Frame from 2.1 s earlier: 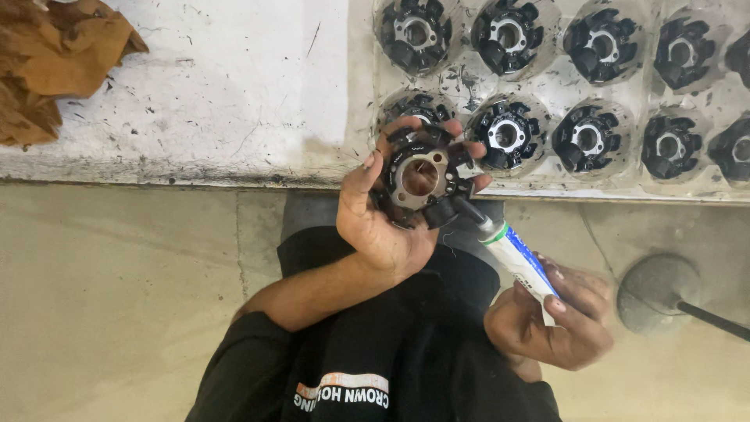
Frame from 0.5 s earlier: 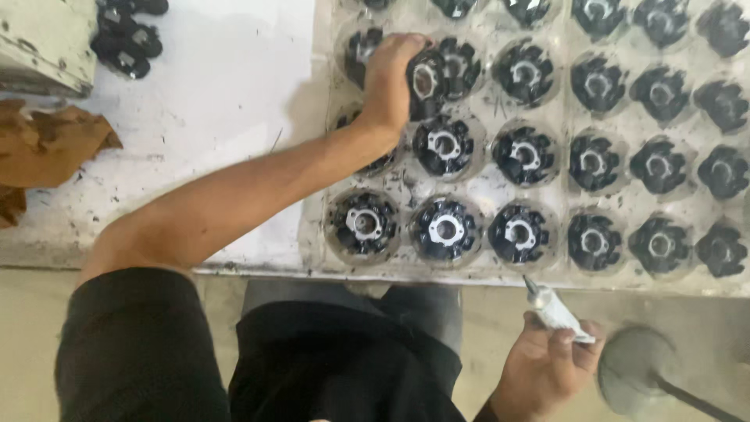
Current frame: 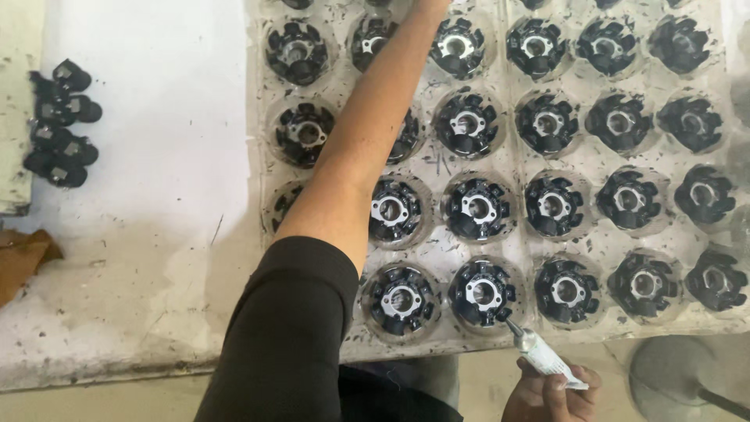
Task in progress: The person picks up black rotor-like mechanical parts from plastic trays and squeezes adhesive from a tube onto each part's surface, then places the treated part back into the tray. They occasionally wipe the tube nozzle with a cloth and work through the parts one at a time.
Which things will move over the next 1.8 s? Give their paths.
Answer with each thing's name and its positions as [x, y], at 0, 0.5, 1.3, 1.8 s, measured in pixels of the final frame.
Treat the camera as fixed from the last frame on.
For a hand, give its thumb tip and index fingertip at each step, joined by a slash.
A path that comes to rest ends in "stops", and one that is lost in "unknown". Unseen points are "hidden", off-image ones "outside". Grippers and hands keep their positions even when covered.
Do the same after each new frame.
white and blue adhesive tube: [546, 359] [528, 356] [125, 351] [54, 307]
right hand: [559, 377]/[566, 373] [537, 374]/[551, 359] outside/[282, 401] [419, 381]/[442, 379]

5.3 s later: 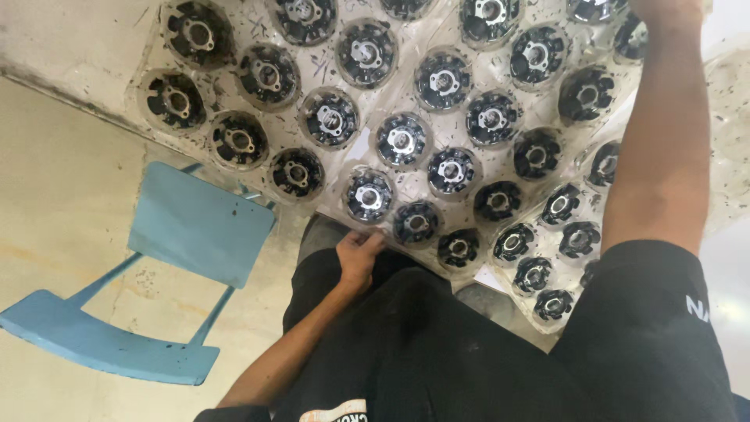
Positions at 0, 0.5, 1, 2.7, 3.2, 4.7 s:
clear plastic tray of rotors: [486, 117] [491, 121] [499, 120] [304, 13] [262, 8] [262, 8]
clear plastic tray of rotors: [568, 234] [568, 234] [568, 234] [568, 234] [636, 206] [608, 217]
black rotor with metal hub: [513, 243] [513, 243] [513, 243] [513, 243] [513, 243] [471, 159]
black rotor with metal hub: [559, 205] [559, 205] [559, 205] [559, 205] [559, 205] [530, 147]
black rotor with metal hub: [579, 239] [579, 239] [579, 239] [579, 239] [579, 239] [530, 204]
left hand: [387, 225]/[385, 226] [394, 216]/[379, 203] [400, 222]/[384, 207] [140, 130]/[70, 112] [380, 167]/[394, 141] [464, 206]/[451, 190]

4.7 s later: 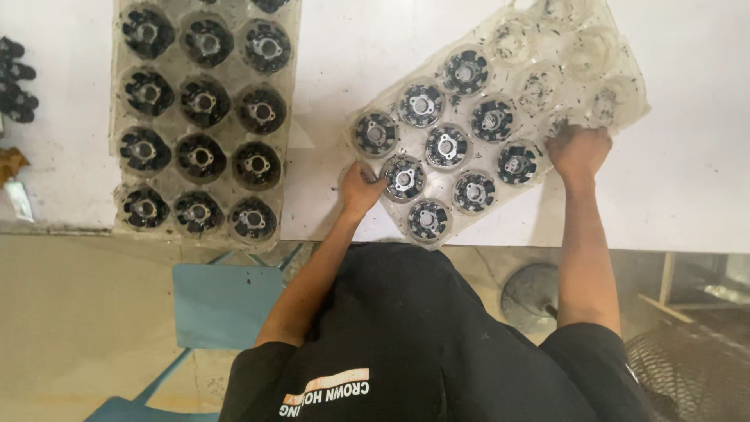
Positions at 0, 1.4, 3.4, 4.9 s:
clear plastic tray of rotors: [492, 120] [263, 89] [196, 104] [194, 101]
black rotor with metal hub: [375, 134] [164, 203] [125, 215] [125, 215]
black rotor with metal hub: [421, 104] [182, 141] [121, 157] [121, 157]
black rotor with metal hub: [446, 147] [247, 152] [179, 160] [179, 160]
left hand: [390, 173]/[373, 165] [232, 229]/[210, 231] [129, 219]/[135, 202] [106, 167]/[98, 160]
right hand: [541, 130]/[559, 118] [321, 56]/[313, 35] unknown

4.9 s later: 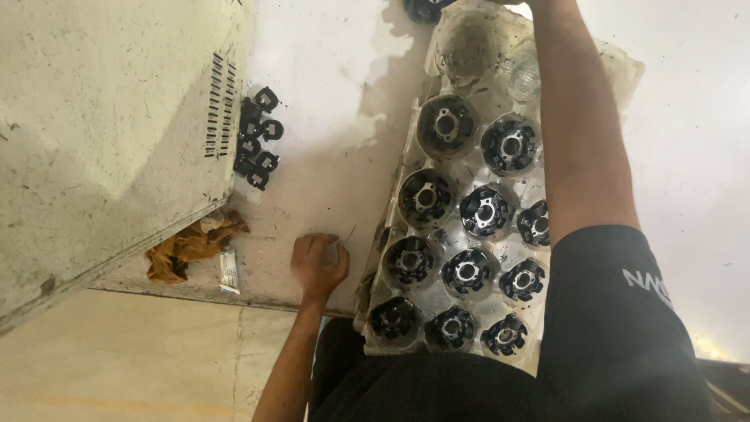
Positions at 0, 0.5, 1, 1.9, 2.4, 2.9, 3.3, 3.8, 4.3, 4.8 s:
white and blue adhesive tube: [229, 270] [229, 270] [229, 270] [229, 270] [229, 270] [229, 270] [229, 270] [229, 270] [238, 256] [284, 286]
black rotor with metal hub: hidden hidden outside [457, 54] [457, 54] [457, 54] [457, 54] hidden hidden hidden
black rotor with metal hub: hidden hidden outside [527, 56] [527, 77] [527, 77] [527, 77] [527, 77] hidden hidden
black rotor with metal hub: [423, 9] [423, 9] [423, 9] [423, 9] [494, 29] [570, 49] [587, 90] [595, 90] hidden hidden
black rotor with metal hub: hidden hidden outside outside [501, 12] [573, 42] [599, 83] [572, 162] [550, 222] hidden
left hand: [336, 242]/[335, 238] [337, 242]/[336, 240] [338, 241]/[337, 239] [337, 240]/[335, 238] [335, 239]/[335, 238] [334, 241]/[332, 242] [333, 241]/[331, 241] [334, 233]/[332, 236] [258, 249]/[239, 245] [299, 290]/[284, 278]

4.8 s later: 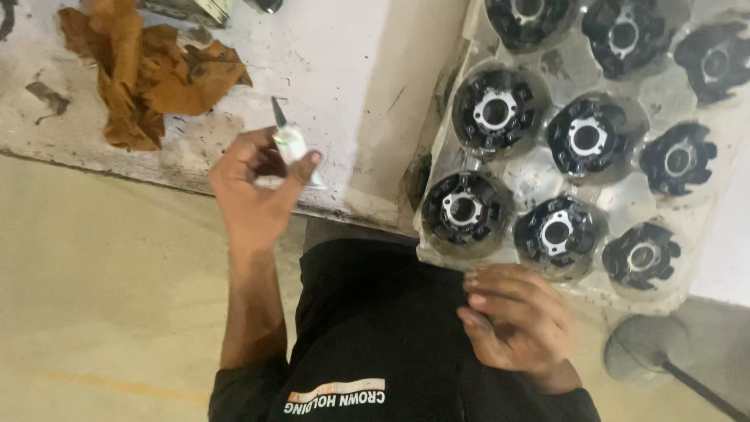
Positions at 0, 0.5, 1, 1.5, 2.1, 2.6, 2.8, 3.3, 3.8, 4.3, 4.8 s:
white and blue adhesive tube: [293, 149] [509, 300] [566, 280] [557, 288] [522, 326] [506, 338] [506, 336] [507, 334] [516, 335] [506, 324] [513, 327]
black rotor with metal hub: [462, 209] [462, 209] [459, 213] [455, 238] [409, 287] [430, 334] [435, 325] [439, 298] [414, 283] [422, 268] [422, 280]
left hand: [316, 159]/[293, 137] [522, 338]/[513, 288] [480, 258]/[448, 209] [456, 281]/[445, 237] [372, 299]/[412, 227] [417, 328]/[458, 280] [424, 321]/[463, 277] [419, 293]/[458, 258] [365, 247]/[417, 228] [376, 230]/[425, 225] [368, 230]/[427, 218]
right hand: [458, 303]/[483, 290] [518, 313]/[530, 287] [567, 295]/[589, 287] [551, 302]/[579, 303] [529, 334]/[567, 345] [517, 341]/[547, 376] [523, 338]/[543, 375] [518, 341]/[537, 372] [530, 347]/[557, 379] [520, 335]/[542, 367] [532, 334]/[565, 366]

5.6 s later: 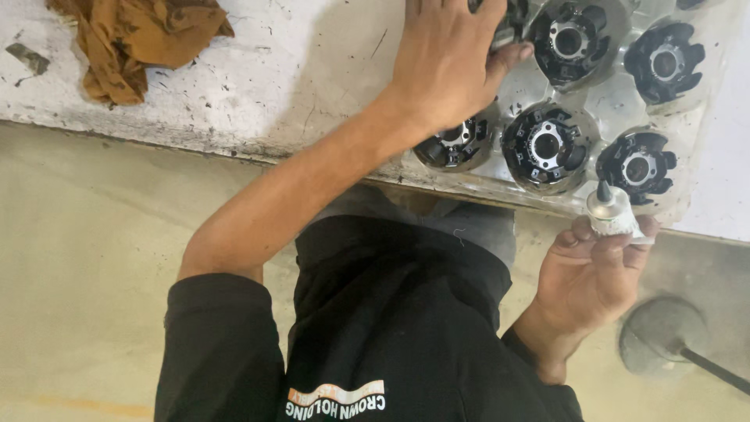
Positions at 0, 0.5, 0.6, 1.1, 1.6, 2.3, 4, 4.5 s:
white and blue adhesive tube: [613, 216] [565, 250] [546, 255] [521, 264] [518, 263] [527, 248] [663, 264] [652, 258]
black rotor with metal hub: [498, 21] [418, 132] [397, 129] [429, 186] [441, 168] [414, 166] [502, 29] [476, 22]
black rotor with metal hub: [568, 42] [568, 42] [568, 42] [568, 42] [568, 42] [568, 42] [568, 42] [602, 92]
left hand: [532, 49]/[502, 2] [388, 186]/[394, 58] [364, 170]/[394, 55] [421, 203]/[455, 153] [424, 179]/[456, 143] [363, 148]/[412, 128] [502, 7]/outside [595, 140]/[574, 98]
right hand: [621, 238]/[642, 222] [576, 258]/[622, 271] [570, 260]/[611, 280] [530, 273]/[569, 300] [525, 279]/[551, 298] [546, 256]/[582, 284] [677, 289]/[712, 283] [654, 279]/[673, 271]

